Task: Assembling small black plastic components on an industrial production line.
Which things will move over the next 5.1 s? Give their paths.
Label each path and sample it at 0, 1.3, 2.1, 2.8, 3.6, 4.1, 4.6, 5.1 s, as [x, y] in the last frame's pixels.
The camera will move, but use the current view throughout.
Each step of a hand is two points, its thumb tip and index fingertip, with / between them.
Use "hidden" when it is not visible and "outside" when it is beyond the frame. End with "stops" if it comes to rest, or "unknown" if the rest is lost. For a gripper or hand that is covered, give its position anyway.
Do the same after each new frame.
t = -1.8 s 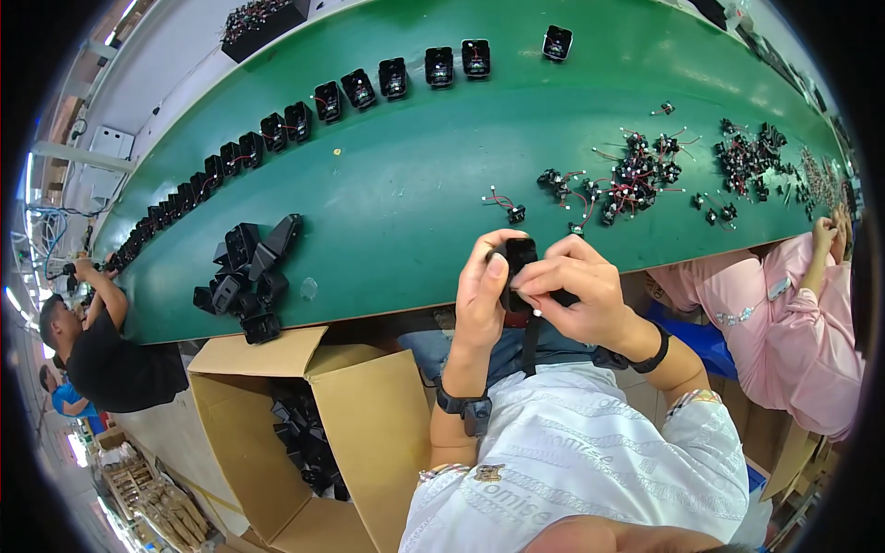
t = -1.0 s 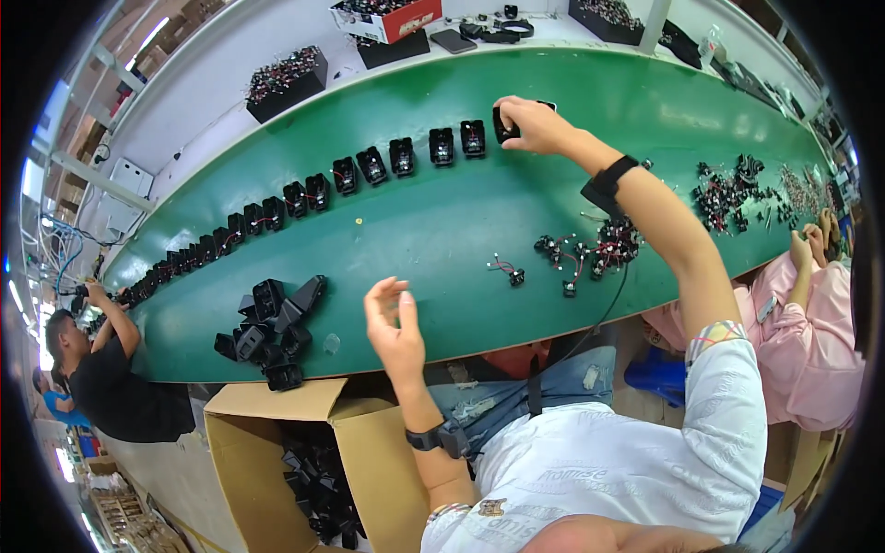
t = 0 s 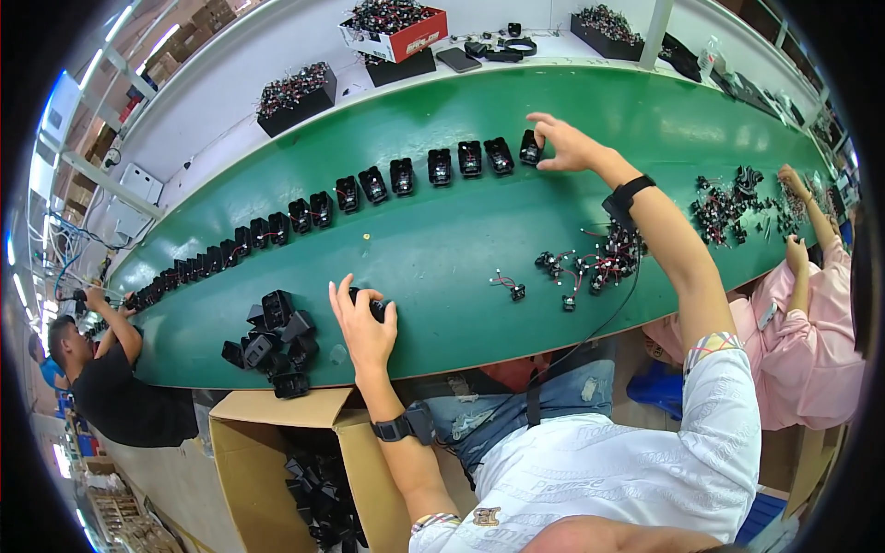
black plastic housing: [368, 304] [520, 332] [525, 326] [534, 326] [534, 344] [525, 329] [538, 340] [541, 341]
small wired circuit module: [568, 303] [574, 311] [559, 313] [542, 341] [539, 349] [536, 345] [549, 359] [547, 357]
left hand: [381, 304]/[374, 299] [532, 355]/[501, 304] [538, 344]/[511, 301] [546, 339]/[523, 308] [545, 338]/[527, 327] [549, 351]/[501, 304] [559, 373]/[530, 306] [557, 372]/[537, 311]
right hand: [544, 160]/[547, 141] [579, 317]/[583, 308] [573, 316]/[559, 298] [547, 333]/[565, 340] [543, 334]/[560, 346] [556, 361]/[559, 348] [552, 365]/[555, 351] [558, 357]/[556, 348]

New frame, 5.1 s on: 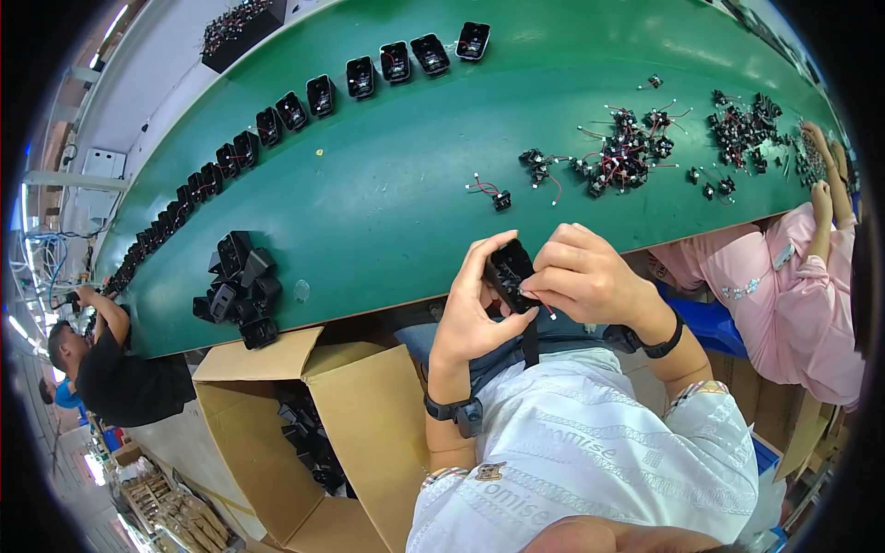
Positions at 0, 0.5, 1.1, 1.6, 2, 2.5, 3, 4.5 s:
black plastic housing: [513, 275] [485, 259] [451, 103] [513, 52] [499, 52] stops
black housing with silver rim: hidden hidden hidden hidden hidden hidden [369, 208] [504, 308]
black plastic housing: hidden hidden hidden hidden hidden [274, 213] [389, 171] [395, 167]
small wired circuit module: [523, 292] [487, 271] [455, 124] hidden hidden hidden hidden hidden
small wired circuit module: [501, 200] [501, 200] [519, 205] [572, 213] [590, 209] [594, 211] [608, 205] [511, 314]
left hand: [535, 312]/[510, 233] [507, 286]/[471, 222] [463, 140]/[428, 81] [512, 81]/[487, 34] [321, 151]/[293, 133] [324, 190]/[314, 174] [395, 216]/[366, 190] [492, 331]/[499, 260]
right hand: [535, 294]/[531, 286] [541, 265]/[526, 248] [520, 215]/[514, 198] [558, 209]/[559, 199] [578, 210]/[589, 193] [594, 215]/[598, 207] [605, 209]/[608, 204] [524, 317]/[529, 315]

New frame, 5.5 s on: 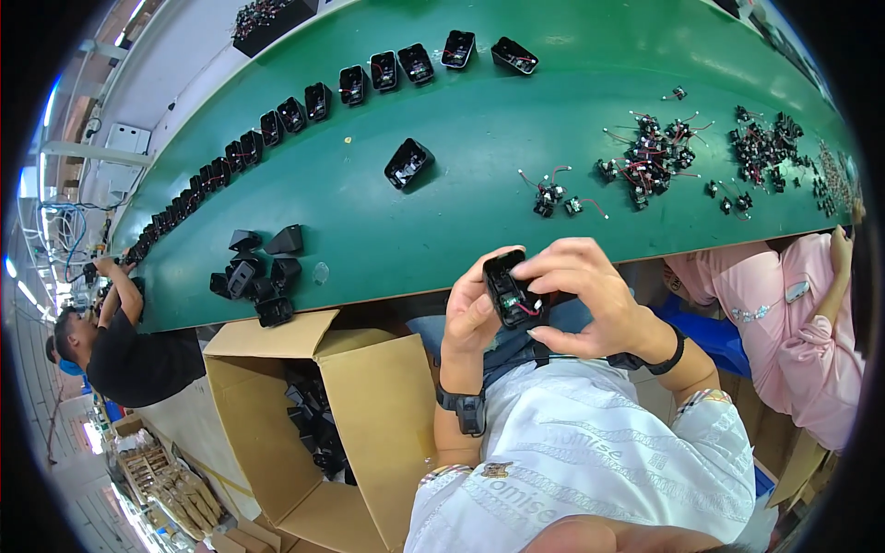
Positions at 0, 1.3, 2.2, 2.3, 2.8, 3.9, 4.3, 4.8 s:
black housing with silver rim: [513, 289] [549, 33] stops
small wired circuit module: hidden [552, 202] [545, 195] [542, 203] [554, 198] [579, 218] [578, 221] [564, 238]
small wired circuit module: hidden [557, 191] [570, 162] [570, 168] [589, 173] stops
left hand: [486, 300]/[509, 246] [458, 195]/[423, 173] [547, 209]/[535, 175] [548, 211]/[536, 174] [557, 197]/[554, 178] [558, 209]/[578, 215] [568, 220]/[563, 196] [550, 231]/[568, 219]
right hand: [540, 321]/[532, 288] [563, 122]/[565, 109] [580, 146]/[588, 151] [585, 150]/[592, 153] [591, 150]/[596, 154] [595, 223]/[597, 208] [588, 229]/[592, 216] [574, 245]/[576, 228]

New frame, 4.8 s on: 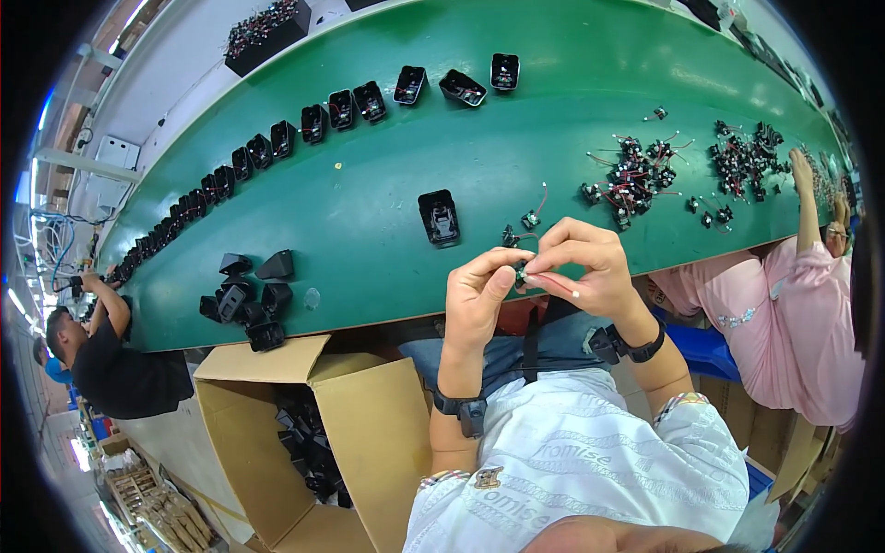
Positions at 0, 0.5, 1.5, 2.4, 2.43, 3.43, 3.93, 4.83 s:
black plastic housing: [440, 218] [444, 219] [512, 248] [522, 64] stops
black plastic housing: [277, 264] [277, 264] [277, 264] [277, 264] [277, 264] [294, 259] [446, 219] [470, 230]
black plastic housing: [277, 296] [277, 296] [277, 296] [277, 296] [277, 296] [285, 291] [357, 241] [357, 241]
small wired circuit module: [521, 275] [521, 262] [512, 260] hidden hidden hidden hidden hidden
small wired circuit module: [510, 238] [510, 238] [510, 238] [510, 238] [510, 238] [510, 238] [554, 205] [555, 268]
left hand: [507, 270]/[526, 255] [460, 244]/[431, 188] [525, 271]/[489, 207] [471, 237]/[461, 220] [470, 237]/[460, 220] [320, 243]/[292, 238] [474, 233]/[465, 212] [539, 253]/[549, 218]
right hand: [533, 280]/[533, 266] [532, 262]/[534, 253] [526, 281]/[521, 254] [524, 88]/[518, 71] [512, 88]/[503, 71] [542, 255]/[544, 218] [546, 221]/[554, 214] [552, 257]/[545, 246]

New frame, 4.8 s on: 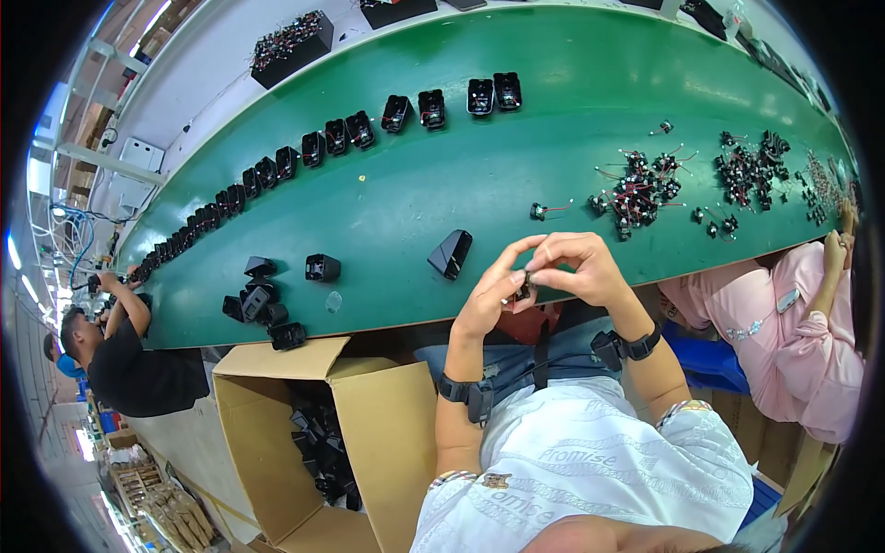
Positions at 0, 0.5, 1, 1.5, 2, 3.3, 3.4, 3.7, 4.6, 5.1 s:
black plastic housing: [449, 254] [449, 254] [449, 254] [449, 254] [464, 250] [516, 285] [517, 282] [526, 90] stops
black plastic housing: [322, 268] [322, 268] [322, 268] [322, 268] [322, 268] [322, 268] [322, 268] [322, 268] [426, 239] [492, 255]
small wired circuit module: [523, 289] [547, 255] [537, 287] [529, 297] [540, 283] [516, 301] [517, 300] hidden hidden hidden
small wired circuit module: hidden hidden [503, 256] [503, 256] [503, 256] [503, 256] [503, 256] [503, 256] [510, 242] [533, 238]
left hand: [525, 273]/[540, 239] [537, 270]/[537, 236] [526, 270]/[542, 283] [487, 270]/[485, 249] [474, 268]/[457, 228] [478, 259]/[519, 268] [478, 255]/[516, 257] [368, 251]/[326, 249] [442, 249]/[408, 218] [512, 268]/[495, 232]
right hand: [539, 277]/[533, 266] [548, 249]/[553, 243] [550, 290]/[544, 274] [539, 306]/[539, 298] [546, 284]/[552, 280] [533, 330]/[520, 298] [535, 320]/[522, 292] [532, 119]/[525, 102] [528, 261]/[518, 257] [544, 232]/[539, 231]

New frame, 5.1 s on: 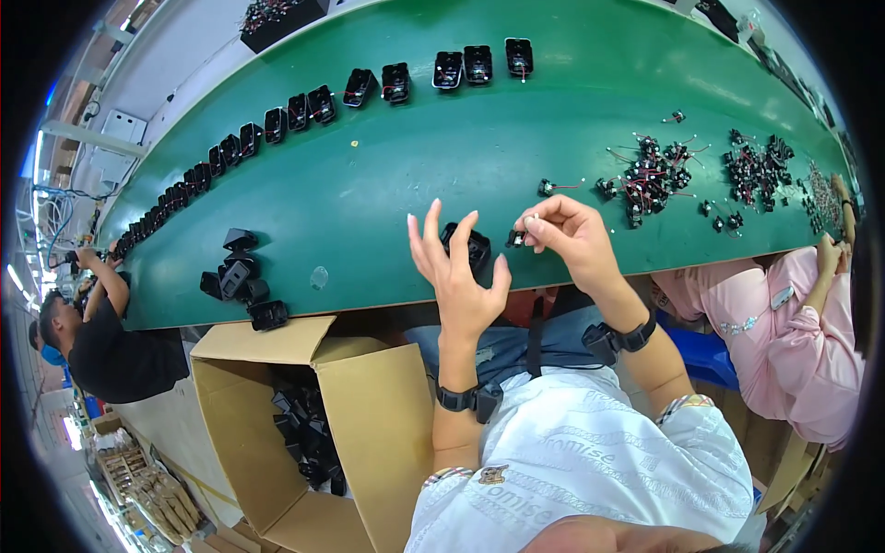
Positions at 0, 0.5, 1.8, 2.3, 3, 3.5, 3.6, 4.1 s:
black plastic housing: [467, 250] [466, 248] [506, 230] [528, 231] [547, 285] [535, 256] [535, 249] [538, 57]
small wired circuit module: [517, 239] [527, 252] [524, 259] [557, 242] [559, 297] [540, 272] [543, 261] hidden
left hand: [491, 262]/[473, 221] [523, 266]/[507, 265] [525, 278]/[475, 233] [543, 249]/[506, 192] [563, 306]/[549, 222] [536, 275]/[509, 198] [523, 276]/[502, 199] [483, 232]/[478, 204]
right hand: [530, 224]/[524, 222] [536, 263]/[534, 247] [524, 263]/[523, 257] [563, 245]/[564, 237] [561, 301]/[560, 292] [554, 289]/[535, 260] [556, 283]/[537, 257] [542, 81]/[539, 69]

